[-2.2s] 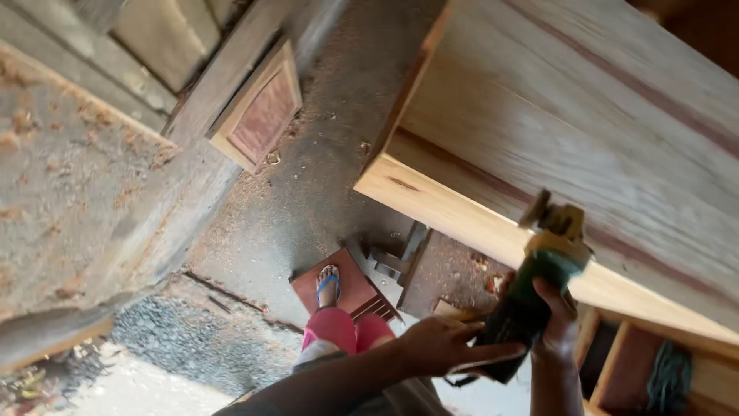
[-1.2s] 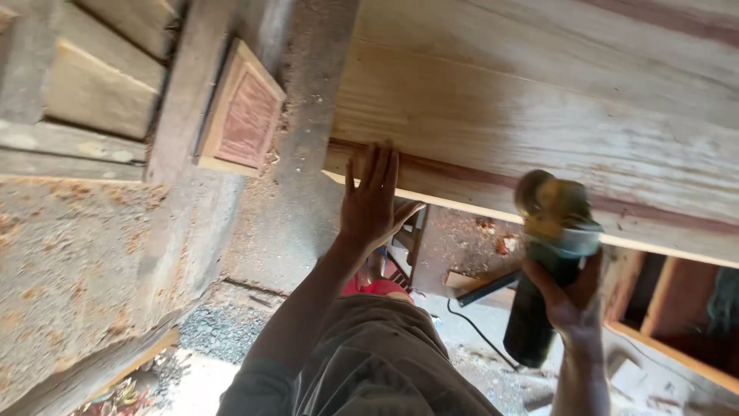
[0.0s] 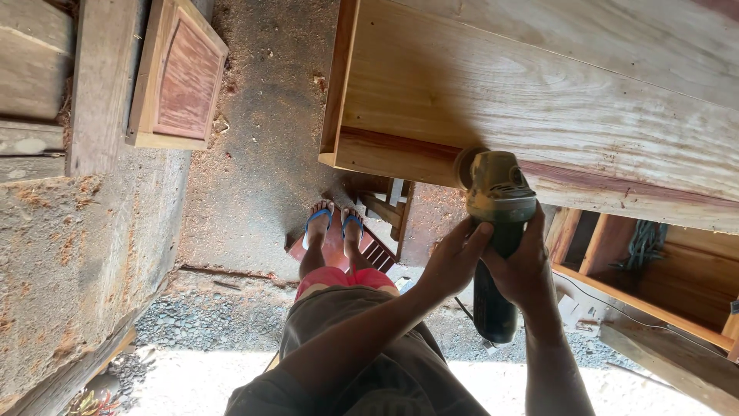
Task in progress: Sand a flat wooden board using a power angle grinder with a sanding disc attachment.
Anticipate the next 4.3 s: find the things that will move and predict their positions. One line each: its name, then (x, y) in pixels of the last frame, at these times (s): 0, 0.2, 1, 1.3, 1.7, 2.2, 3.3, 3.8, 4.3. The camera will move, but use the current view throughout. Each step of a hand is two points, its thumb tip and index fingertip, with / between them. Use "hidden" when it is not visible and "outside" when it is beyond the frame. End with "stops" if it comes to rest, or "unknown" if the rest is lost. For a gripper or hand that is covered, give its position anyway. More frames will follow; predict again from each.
green and yellow angle grinder: (498, 238) (468, 230) (479, 233) (516, 247) (516, 253) (514, 252) (413, 233) (399, 217) (471, 230)
left hand: (486, 227)/(488, 217) (453, 221)/(459, 206) (367, 178)/(356, 154) (363, 181)/(355, 165) (360, 182)/(352, 167) (361, 187)/(352, 169) (366, 186)/(353, 167) (359, 186)/(348, 163) (360, 182)/(353, 164)
right hand: (479, 241)/(525, 196) (449, 232)/(491, 179) (457, 248)/(504, 188) (491, 251)/(544, 205) (492, 254)/(546, 209) (491, 252)/(546, 207) (394, 247)/(434, 177) (378, 231)/(429, 161) (448, 241)/(504, 182)

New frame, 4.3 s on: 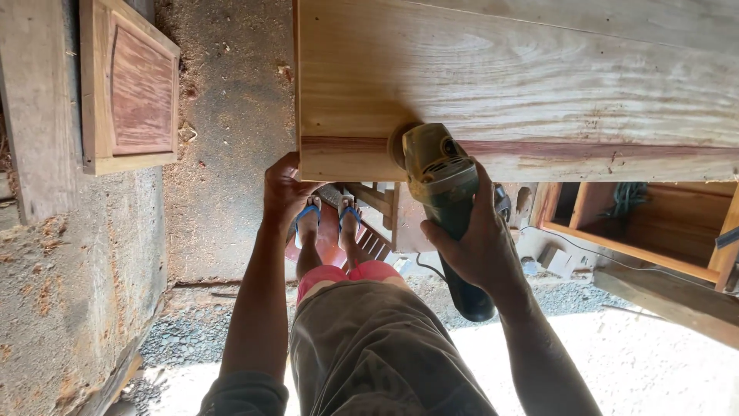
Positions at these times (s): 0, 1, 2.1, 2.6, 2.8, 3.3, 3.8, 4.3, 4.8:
green and yellow angle grinder: (448, 213) (557, 218) (461, 234) (379, 228) (368, 228) (400, 215) (374, 208) (433, 211) (522, 212)
left hand: (330, 175)/(320, 157) (309, 174)/(293, 159) (334, 180)/(316, 157) (334, 179)/(318, 160) (331, 178)/(319, 159) (334, 178)/(320, 160) (334, 178)/(320, 157) (335, 177)/(318, 158) (323, 176)/(314, 158)
right hand: (426, 227)/(475, 158) (534, 221)/(585, 175) (439, 247)/(477, 182) (363, 246)/(387, 167) (351, 249)/(379, 166) (379, 233)/(413, 159) (355, 228)/(392, 143) (411, 226)/(454, 152) (495, 218)/(550, 158)

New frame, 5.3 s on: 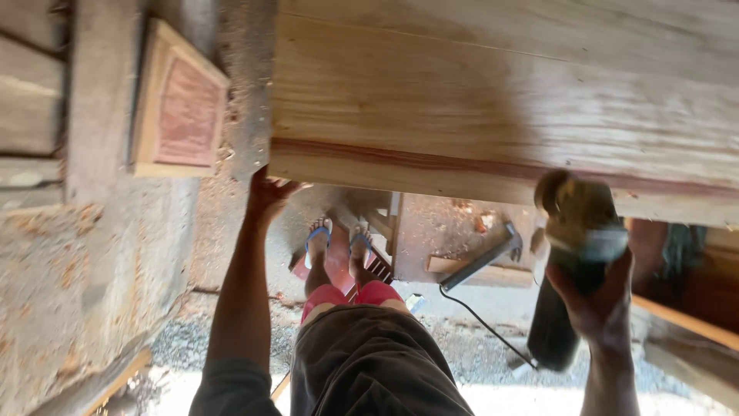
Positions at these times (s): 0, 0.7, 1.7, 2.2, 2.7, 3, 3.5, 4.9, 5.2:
green and yellow angle grinder: (574, 266) (401, 256) (363, 210) (393, 218) (551, 120) (604, 71) (557, 54) (414, 21) (400, 11)
left hand: (303, 182)/(297, 165) (329, 110)/(317, 89) (294, 69)/(280, 45) (302, 72)/(290, 46) (343, 96)/(317, 68) (349, 109)/(325, 87) (352, 123)/(337, 105) (351, 127)/(332, 110) (352, 128)/(334, 114)
right hand: (549, 272)/(598, 235) (396, 272)/(406, 228) (351, 215)/(370, 185) (385, 231)/(405, 189) (551, 188)/(584, 121) (582, 69)/(636, 11) (533, 53)/outside (389, 26)/outside (377, 18)/outside

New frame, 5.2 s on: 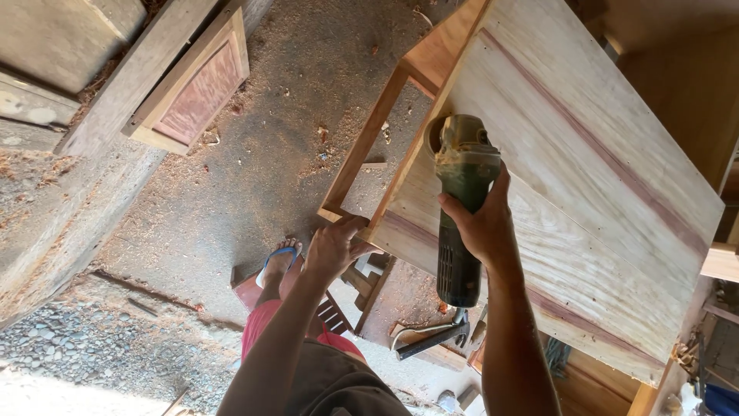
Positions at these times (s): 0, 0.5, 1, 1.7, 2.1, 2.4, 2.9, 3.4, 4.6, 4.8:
green and yellow angle grinder: (463, 201) (464, 214) (460, 231) (448, 250) (455, 262) (435, 265) (438, 280) (474, 314) (588, 400) (601, 406)
left hand: (379, 249)/(366, 228) (379, 248)/(369, 225) (380, 248)/(368, 224) (379, 247)/(368, 223) (380, 247)/(367, 222) (380, 246)/(368, 223) (384, 245)/(372, 224) (387, 248)/(379, 226) (322, 228)/(312, 224) (323, 232)/(317, 218)
right hand: (444, 198)/(493, 157) (444, 212)/(493, 174) (439, 232)/(489, 189) (426, 254)/(479, 205) (436, 265)/(484, 221) (413, 272)/(465, 218) (416, 286)/(471, 234) (450, 320)/(516, 279) (573, 389)/(623, 377) (585, 394)/(640, 388)

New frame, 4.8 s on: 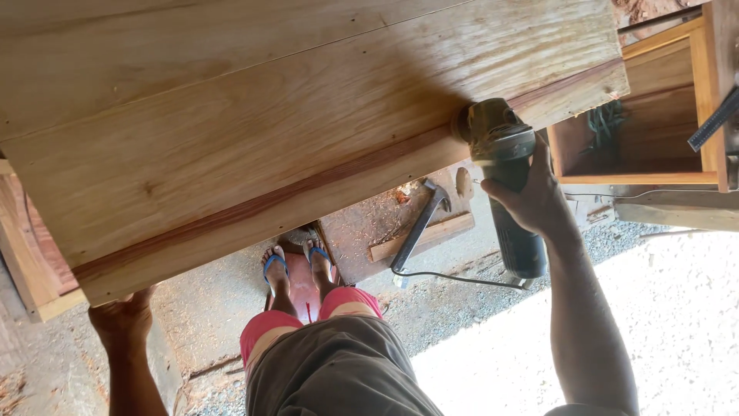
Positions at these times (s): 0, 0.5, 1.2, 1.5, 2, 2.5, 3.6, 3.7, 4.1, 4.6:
green and yellow angle grinder: (507, 183) (560, 188) (445, 231) (371, 257) (226, 293) (294, 261) (478, 197) (496, 188) (548, 168) (562, 156)
left hand: (150, 281)/(129, 277) (150, 279)/(125, 270) (151, 279)/(133, 275) (152, 277)/(136, 280) (168, 259)/(148, 252) (162, 262)/(137, 255) (146, 281)/(117, 283) (147, 282)/(110, 272) (141, 284)/(102, 275) (142, 279)/(120, 279)
right hand: (485, 186)/(529, 129) (539, 185)/(593, 135) (425, 235)/(472, 174) (354, 269)/(394, 199) (223, 322)/(241, 235) (285, 282)/(311, 202) (458, 207)/(498, 145) (474, 197)/(516, 135) (526, 169)/(583, 111) (542, 155)/(587, 110)

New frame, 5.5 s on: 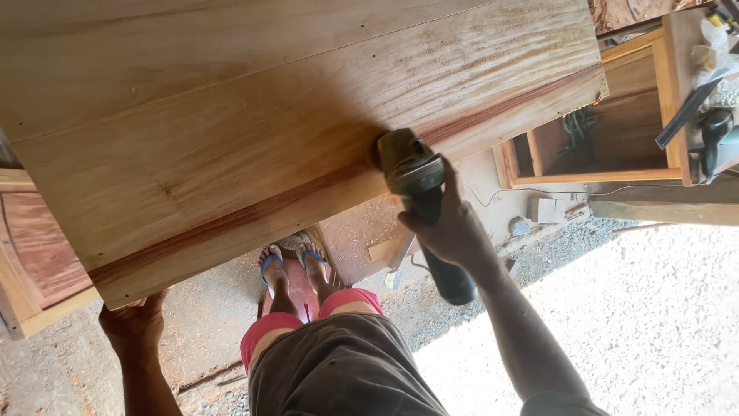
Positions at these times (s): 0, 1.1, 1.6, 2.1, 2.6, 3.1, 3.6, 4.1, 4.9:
green and yellow angle grinder: (423, 210) (326, 239) (187, 285) (156, 274) (288, 232) (413, 191) (480, 151) (380, 183) (124, 258)
left hand: (163, 283)/(142, 277) (179, 277)/(155, 265) (181, 279)/(157, 267) (177, 276)/(153, 261) (179, 271)/(157, 262) (178, 274)/(158, 265) (177, 277)/(157, 271) (184, 275)/(162, 266) (180, 281)/(155, 264)
right hand: (406, 217)/(447, 156) (306, 252)/(326, 181) (173, 305)/(170, 215) (148, 300)/(149, 204) (272, 250)/(291, 166) (391, 199)/(424, 135) (460, 148)/(498, 109) (356, 186)/(392, 122) (109, 284)/(112, 181)

